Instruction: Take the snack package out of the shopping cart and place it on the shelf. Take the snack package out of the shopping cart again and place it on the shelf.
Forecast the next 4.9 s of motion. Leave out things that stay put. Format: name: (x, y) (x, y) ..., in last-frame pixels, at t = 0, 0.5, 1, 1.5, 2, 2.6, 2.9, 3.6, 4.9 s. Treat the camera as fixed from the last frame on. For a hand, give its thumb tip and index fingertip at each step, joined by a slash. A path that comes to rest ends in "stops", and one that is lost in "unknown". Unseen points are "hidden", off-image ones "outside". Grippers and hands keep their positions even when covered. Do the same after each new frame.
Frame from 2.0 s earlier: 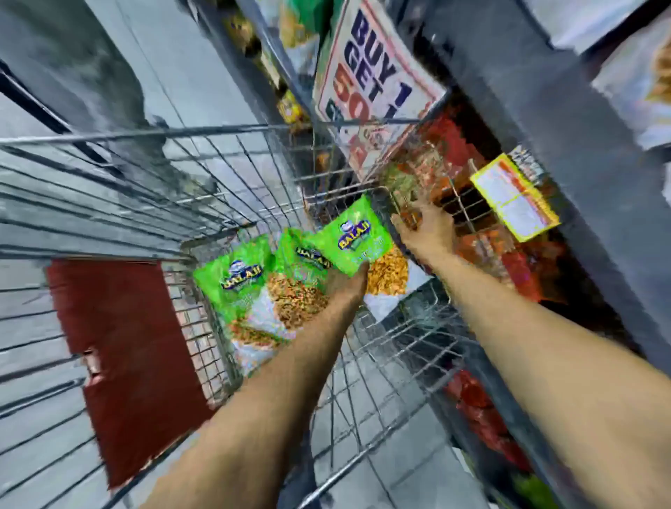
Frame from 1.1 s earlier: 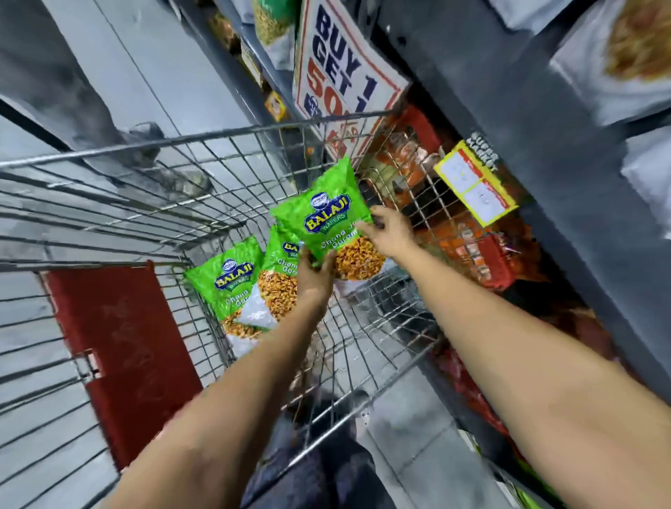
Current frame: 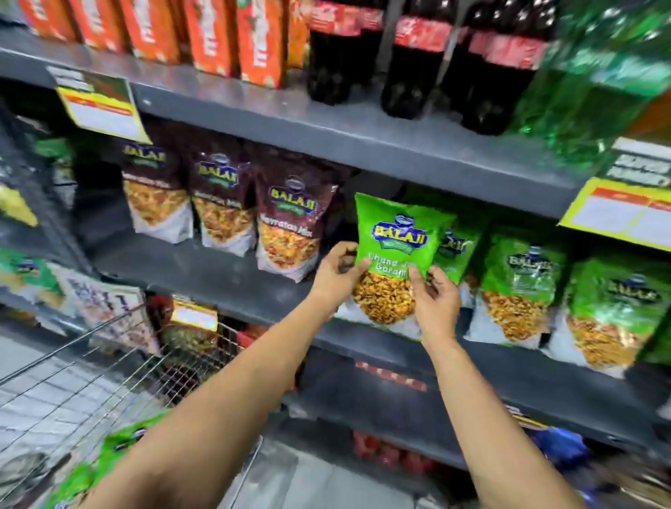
green Balaji snack packet: (392, 264) (405, 278) (384, 277) stops
green Balaji snack packet: (131, 443) (131, 443) (131, 443) (131, 443) (130, 470) (127, 444) (127, 376) (430, 283) (455, 323)
left hand: (365, 266)/(362, 255) (376, 276)/(370, 267) (165, 315)/(143, 281) (58, 448)/(29, 444) (109, 479)/(80, 490) (101, 471)/(87, 464) (112, 417)/(101, 396) (407, 312)/(398, 290) (217, 355)/(181, 309)
right hand: (407, 267)/(416, 273) (425, 279)/(445, 272) (209, 287)/(219, 245) (80, 434)/(94, 401) (145, 449)/(163, 445) (151, 444)/(160, 435) (162, 375)/(161, 363) (471, 294)/(473, 282) (243, 287)/(257, 253)

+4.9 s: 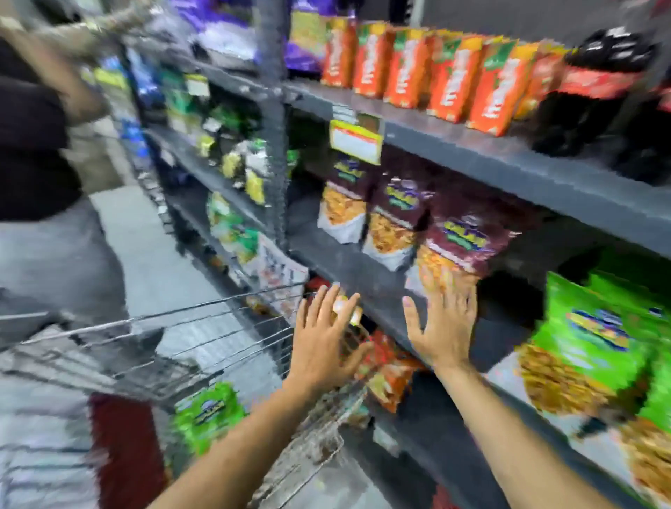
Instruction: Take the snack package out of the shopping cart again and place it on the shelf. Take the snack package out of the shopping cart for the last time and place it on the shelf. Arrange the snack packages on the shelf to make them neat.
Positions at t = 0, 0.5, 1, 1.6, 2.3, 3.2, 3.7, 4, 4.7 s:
green Balaji snack packet: (648, 436) (648, 436) (648, 436) (648, 436) (648, 436) (648, 436) (666, 438) (657, 427) (660, 425)
green Balaji snack packet: (213, 422) (213, 422) (217, 437) (236, 411) (316, 305) outside outside outside outside
left hand: (370, 343)/(354, 295) (216, 382)/(181, 379) (223, 430)/(187, 442) (243, 416)/(227, 426) (309, 333)/(305, 318) outside outside outside outside
right hand: (410, 295)/(427, 271) (210, 339)/(220, 321) (211, 396)/(218, 387) (241, 369)/(240, 361) (344, 266)/(347, 254) outside outside outside outside

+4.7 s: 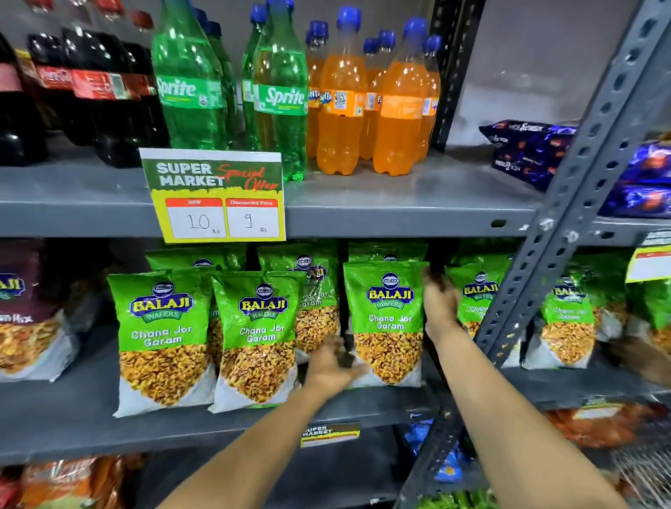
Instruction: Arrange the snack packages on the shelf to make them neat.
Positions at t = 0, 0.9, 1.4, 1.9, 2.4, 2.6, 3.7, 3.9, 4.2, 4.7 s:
green Balaji snack packet: (258, 340) (258, 340) (265, 336) (268, 338) (303, 327) (304, 325) (296, 327) stops
left hand: (373, 370)/(347, 349) (382, 375)/(352, 353) (284, 360)/(253, 329) (259, 389)/(229, 363) (273, 332)/(261, 325) (256, 281)/(255, 286) (264, 329)/(263, 330) (263, 323)/(272, 327) (270, 335)/(267, 343) (149, 382)/(97, 369)
right hand: (420, 266)/(423, 268) (351, 260)/(354, 260) (297, 273)/(303, 263) (289, 274)/(293, 268) (334, 267)/(344, 251) (301, 362)/(338, 333) (325, 324)/(324, 330) (326, 313)/(329, 318) (324, 315)/(334, 322) (185, 358)/(214, 336)

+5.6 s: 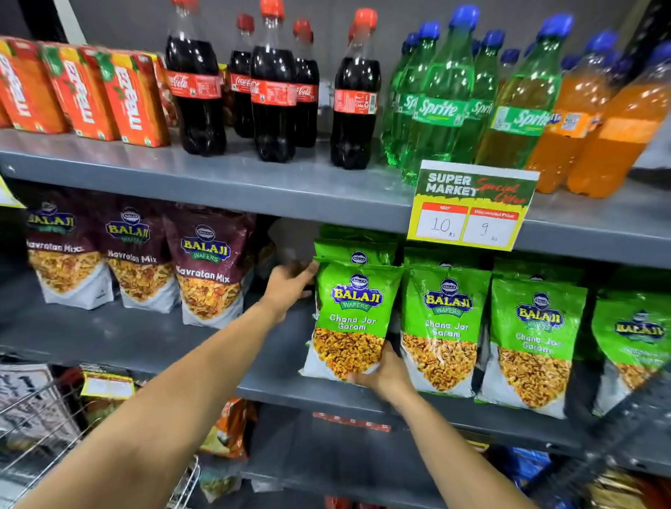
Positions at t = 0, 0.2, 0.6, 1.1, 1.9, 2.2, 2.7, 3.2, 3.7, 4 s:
left hand: (317, 266)/(317, 270) (320, 258)/(316, 262) (357, 370)/(323, 331) (358, 367)/(321, 336) (431, 382)/(405, 366) (431, 381)/(404, 359) (512, 387)/(482, 377) (506, 396)/(489, 383) (504, 394)/(486, 384) (502, 395)/(481, 385)
right hand: (342, 379)/(372, 347) (347, 372)/(376, 345) (397, 260)/(403, 258) (387, 254)/(393, 258) (432, 273)/(433, 267) (543, 214)/(508, 231) (519, 288)/(515, 277) (525, 289)/(522, 286) (510, 284)/(511, 276) (513, 278)/(513, 273)

